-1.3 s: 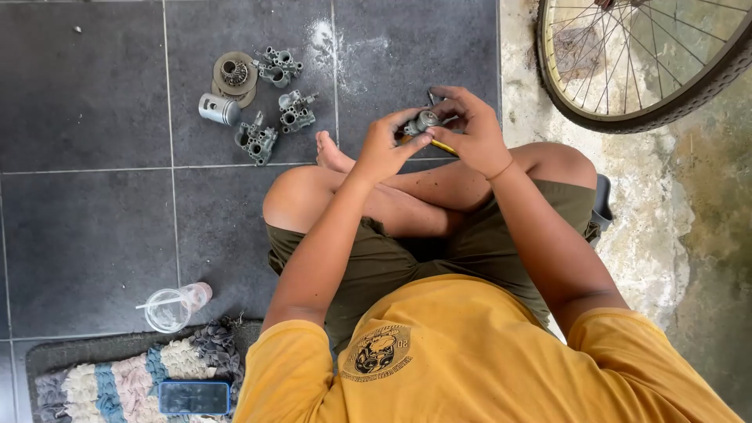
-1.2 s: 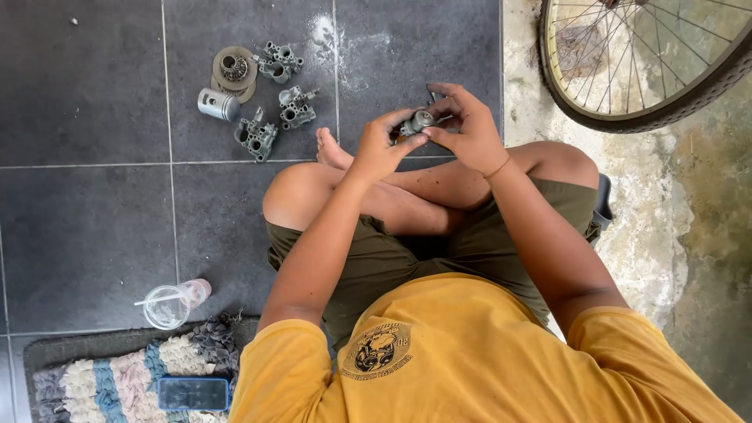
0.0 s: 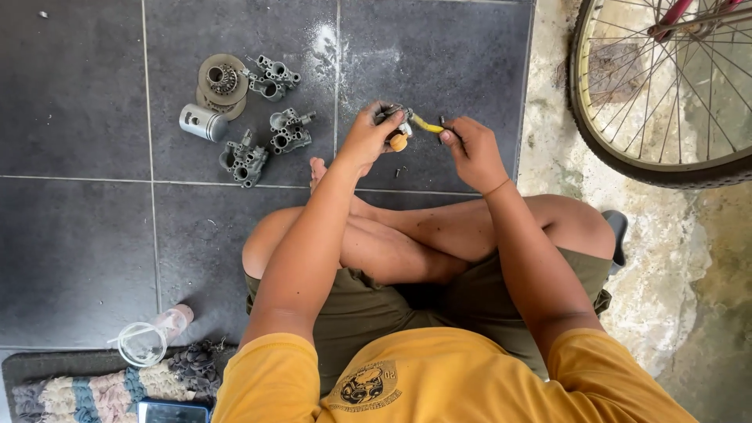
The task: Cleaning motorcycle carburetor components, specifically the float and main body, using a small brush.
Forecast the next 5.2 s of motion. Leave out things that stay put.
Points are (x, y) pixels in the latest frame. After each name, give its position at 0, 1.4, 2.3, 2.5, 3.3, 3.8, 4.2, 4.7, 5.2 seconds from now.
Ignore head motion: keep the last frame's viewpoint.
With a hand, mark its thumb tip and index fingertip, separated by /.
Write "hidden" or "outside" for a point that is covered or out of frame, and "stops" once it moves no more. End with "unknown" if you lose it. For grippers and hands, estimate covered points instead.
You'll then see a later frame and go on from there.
metal carburetor body with orange float: (395, 125) (401, 127) (398, 119) (401, 121) (391, 114) (395, 121) (398, 122) (394, 118) (390, 107)
small yellow-handled brush: (437, 129) (457, 123) (434, 138) (436, 133) (449, 124) (451, 128) (471, 120) (443, 128) (444, 121)
left hand: (403, 110)/(400, 111) (405, 114)/(410, 114) (399, 110)/(399, 103) (407, 117)/(405, 109) (388, 108)/(390, 93) (399, 116)/(399, 104) (403, 120)/(403, 106) (401, 117)/(400, 101) (392, 104)/(391, 90)
right hand: (444, 127)/(442, 135) (452, 126)/(450, 126) (436, 145)/(427, 122) (438, 139)/(428, 116) (450, 138)/(443, 113) (443, 131)/(438, 120) (456, 121)/(452, 116) (439, 121)/(434, 119) (449, 122)/(441, 122)

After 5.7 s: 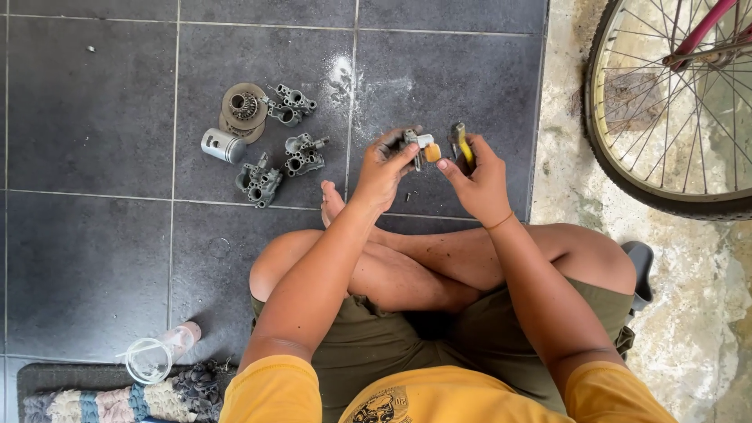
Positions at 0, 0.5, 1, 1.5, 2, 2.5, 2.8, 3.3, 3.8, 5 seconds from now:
metal carburetor body with orange float: (416, 145) (420, 152) (420, 155) (411, 143) (413, 159) (410, 168) (416, 169) (410, 176) (409, 172) (412, 166)
small yellow-handled brush: (469, 157) (463, 162) (462, 160) (462, 175) (462, 162) (461, 165) (463, 164) (472, 156) (464, 164) (454, 158)
left hand: (416, 146)/(415, 130) (430, 155)/(424, 139) (428, 152)/(424, 143) (419, 142)/(412, 134) (416, 132)/(422, 144) (420, 152)/(414, 166) (426, 151)/(412, 158) (427, 160)/(407, 162) (426, 159)/(406, 161) (430, 153)/(414, 160)
right hand: (443, 158)/(454, 150) (437, 164)/(443, 156) (439, 161)/(440, 156) (441, 165)/(445, 136) (454, 146)/(453, 168) (442, 172)/(445, 172) (439, 178)/(444, 174) (448, 164)/(456, 164) (440, 173)/(447, 173) (435, 170)/(442, 169)

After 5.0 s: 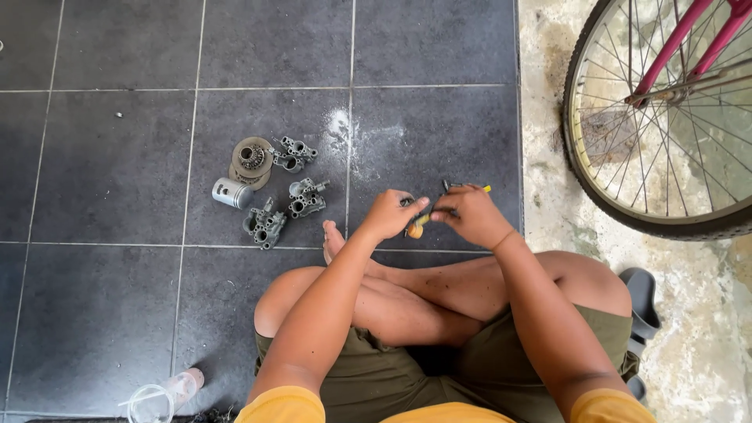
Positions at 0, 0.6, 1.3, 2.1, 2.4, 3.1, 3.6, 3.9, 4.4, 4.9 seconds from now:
metal carburetor body with orange float: (412, 215) (411, 214) (409, 214) (408, 213) (407, 217) (409, 215) (408, 207) (403, 201) (413, 192) (403, 183)
small yellow-handled brush: (449, 206) (448, 206) (453, 200) (471, 192) (464, 200) (460, 203) (457, 207) (450, 213) (453, 202) (453, 189)
left hand: (427, 202)/(414, 211) (426, 199)/(411, 205) (421, 200)/(409, 208) (415, 194)/(408, 205) (415, 201)/(402, 206) (417, 197)/(406, 206) (410, 187)/(405, 196) (406, 183)/(402, 187) (426, 202)/(423, 185) (416, 192)/(411, 173)
right hand: (433, 217)/(439, 216) (430, 217)/(435, 216) (435, 212)/(441, 207) (448, 200)/(454, 200) (440, 206)/(449, 205) (441, 212)/(445, 209) (435, 212)/(439, 210) (420, 225)/(416, 187) (444, 199)/(437, 190) (458, 184)/(443, 181)

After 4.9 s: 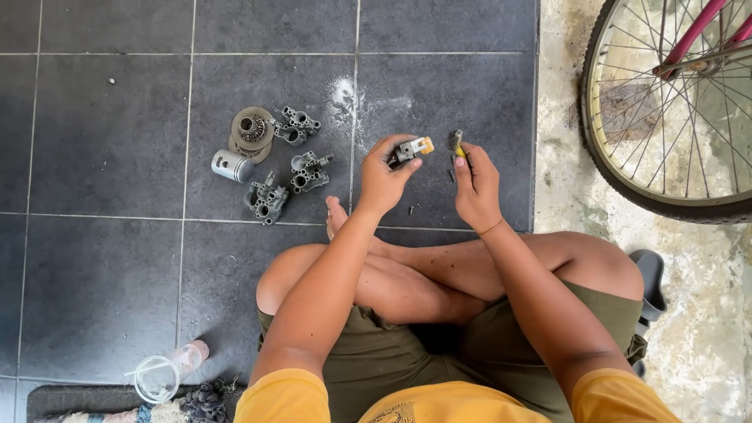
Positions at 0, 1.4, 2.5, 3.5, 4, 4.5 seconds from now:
metal carburetor body with orange float: (408, 150) (414, 169) (402, 162) (401, 165) (400, 180) (401, 178)
small yellow-handled brush: (462, 160) (436, 177) (423, 193) (428, 204) (449, 186) (444, 190)
left hand: (421, 161)/(417, 140) (410, 152)/(418, 158) (383, 145)/(393, 159) (380, 146)/(399, 150) (393, 152)/(401, 164) (395, 151)/(402, 164)
right hand: (468, 154)/(452, 150) (436, 179)/(430, 163) (421, 199)/(414, 185) (428, 208)/(420, 190) (442, 188)/(430, 181) (435, 193)/(423, 189)

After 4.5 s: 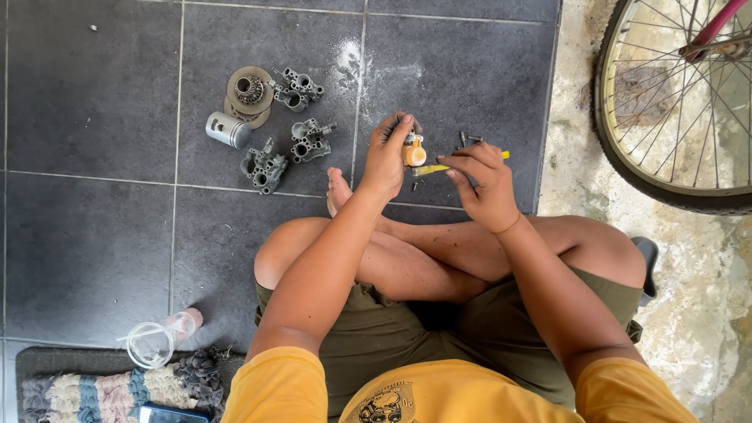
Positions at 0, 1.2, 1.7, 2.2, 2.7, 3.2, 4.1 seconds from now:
metal carburetor body with orange float: (411, 146) (418, 157) (421, 156) (422, 167) (419, 175) (420, 166) (422, 143)
small yellow-handled brush: (459, 163) (475, 155) (470, 155) (479, 154) (478, 150) (472, 157) (447, 166)
left hand: (407, 115)/(413, 129) (420, 126)/(424, 138) (419, 135)/(431, 144) (426, 150)/(425, 155) (427, 161)/(420, 167) (423, 147)/(416, 161) (411, 123)/(418, 131)
right hand: (449, 166)/(437, 160) (465, 154)/(457, 145) (454, 160)/(450, 157) (456, 168)/(456, 164) (463, 164)/(462, 163) (455, 169)/(454, 168) (442, 165)/(437, 147)

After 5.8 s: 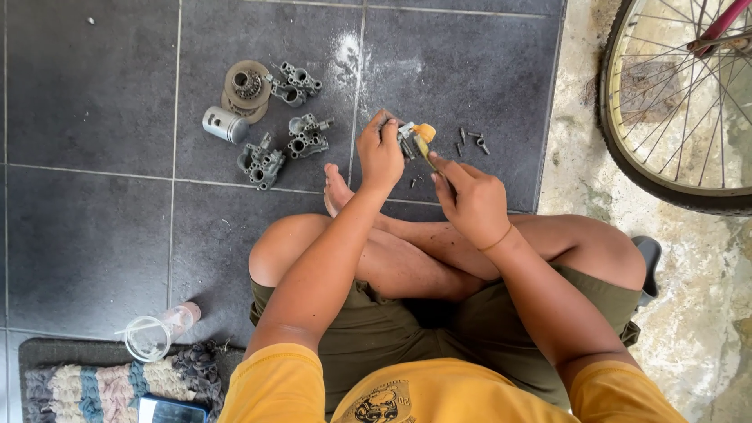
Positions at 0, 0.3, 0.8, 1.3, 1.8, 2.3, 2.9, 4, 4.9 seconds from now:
metal carburetor body with orange float: (410, 137) (422, 135) (426, 133) (426, 133) (419, 145) (414, 138) (415, 134) (415, 130) (412, 161)
small yellow-handled brush: (436, 167) (466, 159) (468, 160) (458, 158) (445, 167) (433, 157) (432, 146) (445, 139) (460, 179)
left hand: (384, 119)/(401, 132) (406, 120)/(416, 113) (412, 122)/(424, 109) (415, 121)/(424, 116) (402, 123)/(416, 132) (396, 116)/(411, 124) (394, 111)/(410, 125) (396, 104)/(403, 108) (389, 135)/(407, 148)
right hand: (440, 172)/(429, 160) (457, 161)/(468, 132) (468, 157)/(467, 140) (458, 159)/(464, 138) (447, 167)/(440, 146) (440, 167)/(429, 137) (438, 158)/(422, 128) (449, 154)/(441, 138) (464, 194)/(460, 167)

